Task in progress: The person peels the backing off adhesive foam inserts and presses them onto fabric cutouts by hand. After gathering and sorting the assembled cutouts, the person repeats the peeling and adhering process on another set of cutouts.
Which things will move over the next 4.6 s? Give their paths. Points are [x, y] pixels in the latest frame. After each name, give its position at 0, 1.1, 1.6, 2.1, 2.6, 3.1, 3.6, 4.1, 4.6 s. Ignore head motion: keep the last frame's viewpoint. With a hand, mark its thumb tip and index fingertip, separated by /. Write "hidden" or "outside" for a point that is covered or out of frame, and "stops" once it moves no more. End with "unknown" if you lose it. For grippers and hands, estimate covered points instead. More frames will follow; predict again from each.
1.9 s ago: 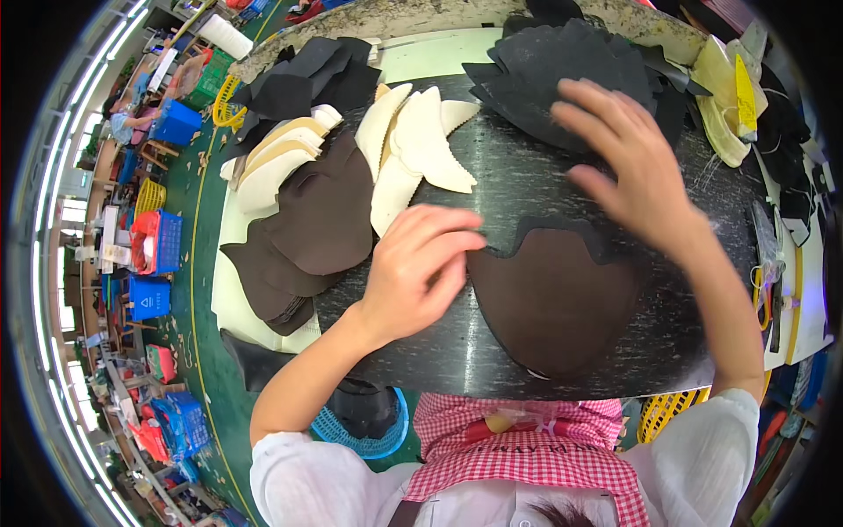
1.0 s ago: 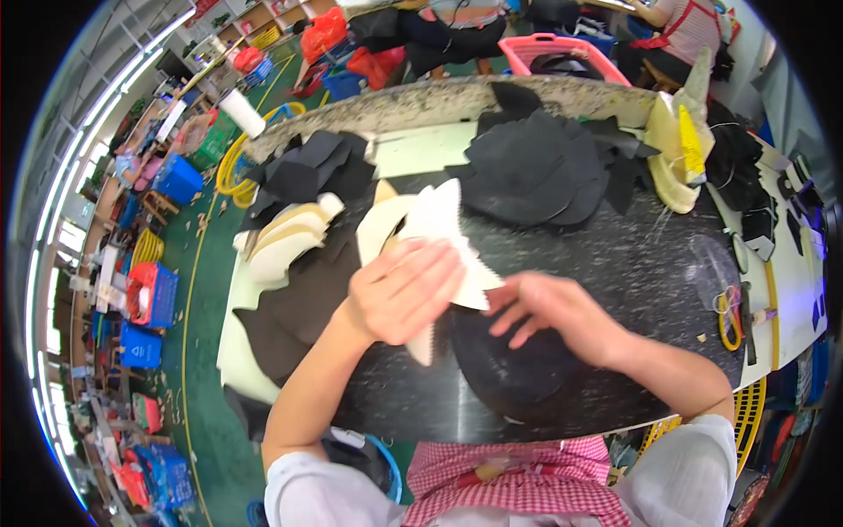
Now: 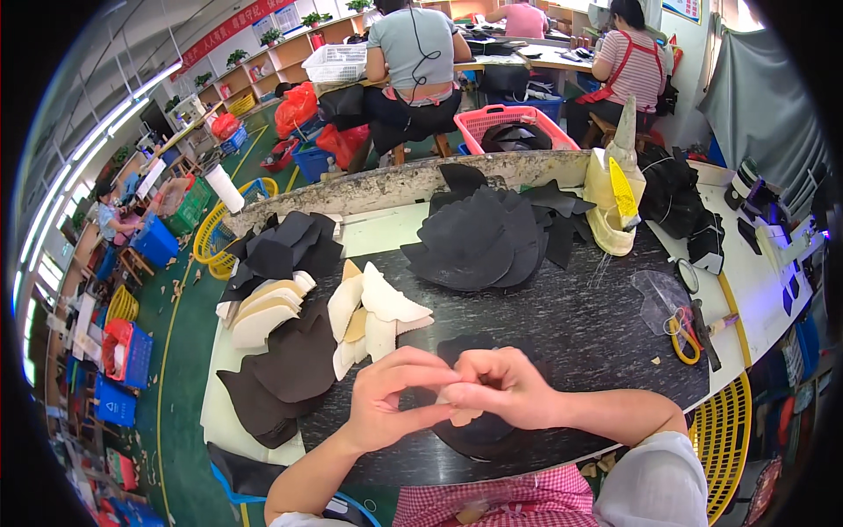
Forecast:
white serrated foam insert: [461, 406] [461, 388] [492, 451] [486, 414] [450, 414] stops
brown fabric cutout: [298, 356] [298, 356] [298, 356] [298, 356] [297, 355] [509, 387] [529, 382] [531, 381] [549, 381]
left hand: [451, 413]/[444, 387] [416, 376]/[433, 384] [485, 464]/[475, 427] [454, 419]/[458, 397] [291, 399]/[284, 384] [491, 440]/[503, 408] [511, 425]/[524, 409] [516, 411]/[524, 402] [512, 409]/[501, 349]
right hand: [447, 391]/[462, 400] [515, 408]/[530, 413] [518, 450]/[524, 440] [532, 386]/[551, 380] [504, 437]/[491, 424] [498, 432]/[502, 421] [527, 417]/[530, 413] [528, 418]/[530, 417] [519, 419]/[526, 417]

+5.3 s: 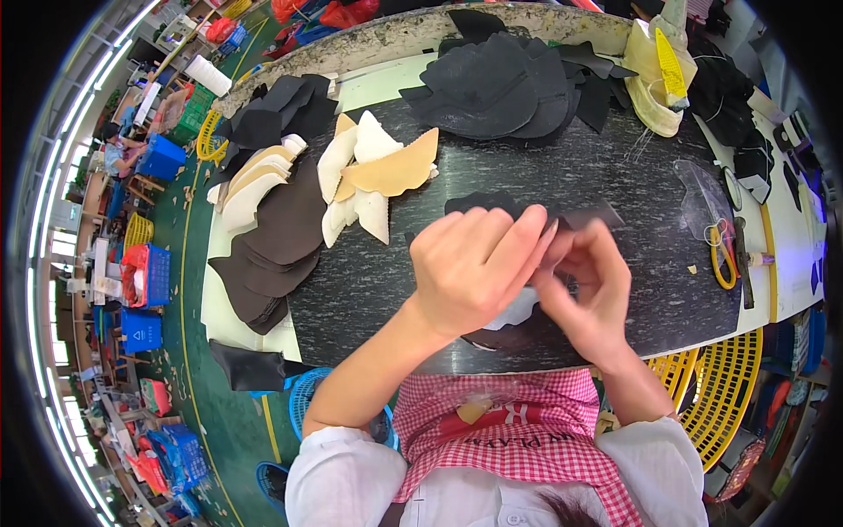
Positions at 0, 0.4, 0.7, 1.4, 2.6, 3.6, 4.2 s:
brown fabric cutout: [573, 224] [505, 259] [413, 256] [502, 342] [487, 256] stops
clear plastic film: hidden [517, 272] [614, 266] hidden hidden hidden hidden
left hand: [531, 232]/[538, 210] [457, 243]/[475, 255] [317, 228]/[347, 218] [442, 381]/[464, 321] [433, 258]/[437, 222] [476, 338]/[503, 277] [482, 211]/[494, 182]
right hand: [536, 272]/[546, 262] [524, 246]/[532, 237] [658, 263]/[659, 252] [554, 332]/[507, 307] [499, 306]/[492, 281] [523, 316]/[522, 308] [524, 131]/[513, 108]

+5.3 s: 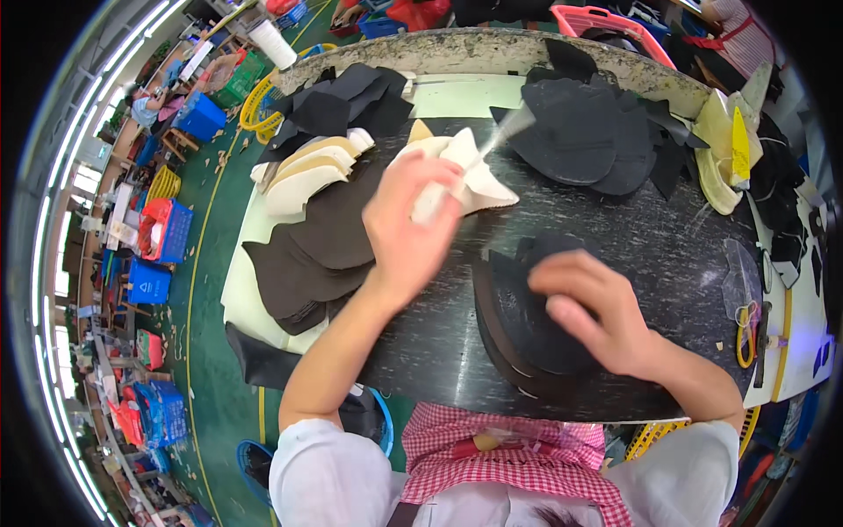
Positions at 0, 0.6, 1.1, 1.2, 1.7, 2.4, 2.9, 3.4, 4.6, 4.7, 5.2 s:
black fabric cutout: [537, 310] [560, 297] stops
white serrated foam insert: [474, 161] [573, 299] [526, 341] [502, 429] [555, 347] [540, 341] stops
brown fabric cutout: [336, 224] [336, 224] [336, 224] [336, 224] [336, 224] [336, 224] [352, 232] [566, 340] [570, 340] [586, 320] [550, 352]
tan backing paper: hidden hidden [579, 365] [586, 448] hidden hidden hidden hidden hidden hidden hidden
clear plastic film: hidden hidden hidden hidden hidden hidden hidden hidden [554, 397] [576, 353] [653, 317]
left hand: [451, 203]/[444, 188] [528, 380]/[532, 337] [466, 307]/[481, 327] [434, 335]/[446, 366] [523, 339]/[530, 302] [404, 272]/[405, 250] [328, 253]/[327, 238] [531, 368]/[545, 349] [584, 330]/[597, 294] [581, 297]/[588, 277] [489, 307]/[508, 304]
right hand: [544, 333]/[547, 311] [548, 346]/[546, 343] [600, 388]/[611, 398] [614, 411]/[618, 416] [591, 342]/[601, 341] [558, 373]/[548, 356] [551, 384]/[544, 365] [544, 373]/[548, 363] [581, 344]/[595, 357] [574, 347]/[587, 359] [690, 296]/[681, 287]

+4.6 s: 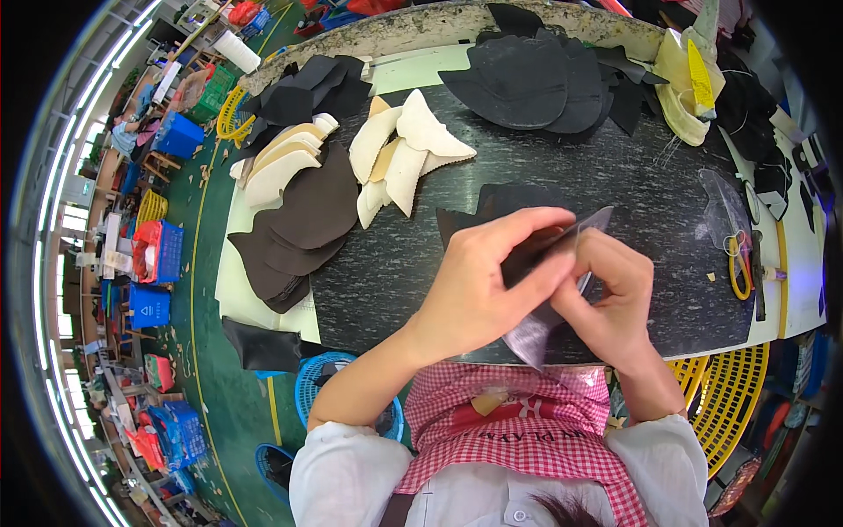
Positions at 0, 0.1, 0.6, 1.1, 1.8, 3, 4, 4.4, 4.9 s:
brown fabric cutout: [547, 270] [559, 248] [519, 274] [535, 313] [541, 263] [530, 254] [532, 256] [534, 231] [534, 240]
clear plastic film: [537, 329] [553, 281] [637, 249] hidden hidden hidden hidden hidden hidden
left hand: [555, 253]/[564, 218] [549, 223]/[552, 202] [448, 231]/[468, 229] [550, 392]/[550, 349] [509, 250]/[514, 220] [445, 248]/[489, 216] unknown
right hand: [559, 273]/[575, 284] [551, 276]/[567, 287] [672, 222]/[661, 216] [567, 325]/[530, 288] [589, 243]/[591, 204] [564, 309]/[555, 281] [564, 334]/[562, 312] [585, 281]/[586, 270] [562, 353]/[531, 307]

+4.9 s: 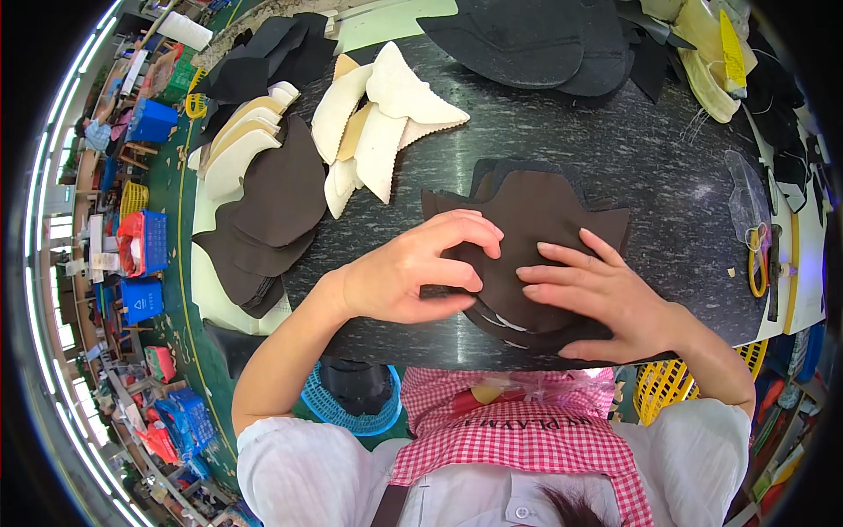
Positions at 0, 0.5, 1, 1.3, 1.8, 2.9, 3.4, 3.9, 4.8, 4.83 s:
black fabric cutout: [511, 40] [523, 26] [522, 236] [543, 195] stops
white serrated foam insert: [408, 91] [408, 91] [407, 77] [519, 182] [509, 297] [540, 270] [552, 291] stops
brown fabric cutout: [281, 188] [281, 188] [281, 188] [281, 188] [281, 188] [281, 188] [282, 185] [478, 202] [602, 241] [584, 257]
tan backing paper: hidden hidden hidden hidden [554, 308] [532, 378] stops
left hand: [467, 301]/[473, 290] [474, 259]/[460, 250] [424, 142]/[451, 113] [508, 313]/[500, 241] [444, 270]/[478, 281] [504, 253]/[518, 213] [286, 236]/[280, 226] [471, 291]/[496, 267] [540, 276]/[544, 204] [546, 282]/[548, 201]
right hand: [567, 355]/[534, 307] [554, 70]/[545, 53] [538, 277]/[529, 232] [526, 257]/[538, 260] [593, 347]/[599, 355] [591, 253]/[621, 244] [552, 304]/[533, 284] [531, 325]/[535, 304] [571, 310]/[566, 312] [568, 312]/[563, 314]

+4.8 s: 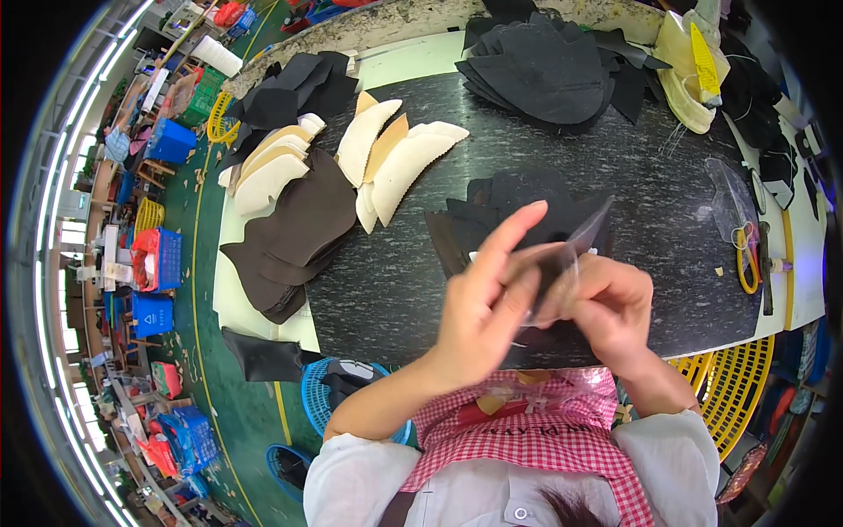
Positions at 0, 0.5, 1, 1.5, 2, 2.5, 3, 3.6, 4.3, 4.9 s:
brown fabric cutout: [566, 250] [582, 178] [546, 282] [559, 285] [413, 273] [547, 353] [552, 263] [548, 216] [551, 200] [515, 213]
clear plastic film: hidden hidden [646, 261] [559, 289] [588, 359] hidden hidden hidden hidden hidden
left hand: [538, 275]/[538, 211] [568, 231]/[568, 219] [457, 224]/[491, 222] [545, 265]/[545, 260] [386, 213]/[431, 206] [491, 363]/[482, 258] [489, 274]/[511, 246] [484, 235]/[504, 201] [481, 232]/[497, 201] [456, 237]/[474, 191]
right hand: [562, 308]/[557, 308] [559, 277]/[568, 264] [702, 220]/[700, 218] [561, 276]/[561, 255] [623, 387]/[608, 378] [585, 354]/[531, 337] [610, 260]/[596, 207] [588, 205]/[581, 149] [595, 171]/[587, 127] [540, 279]/[512, 248]

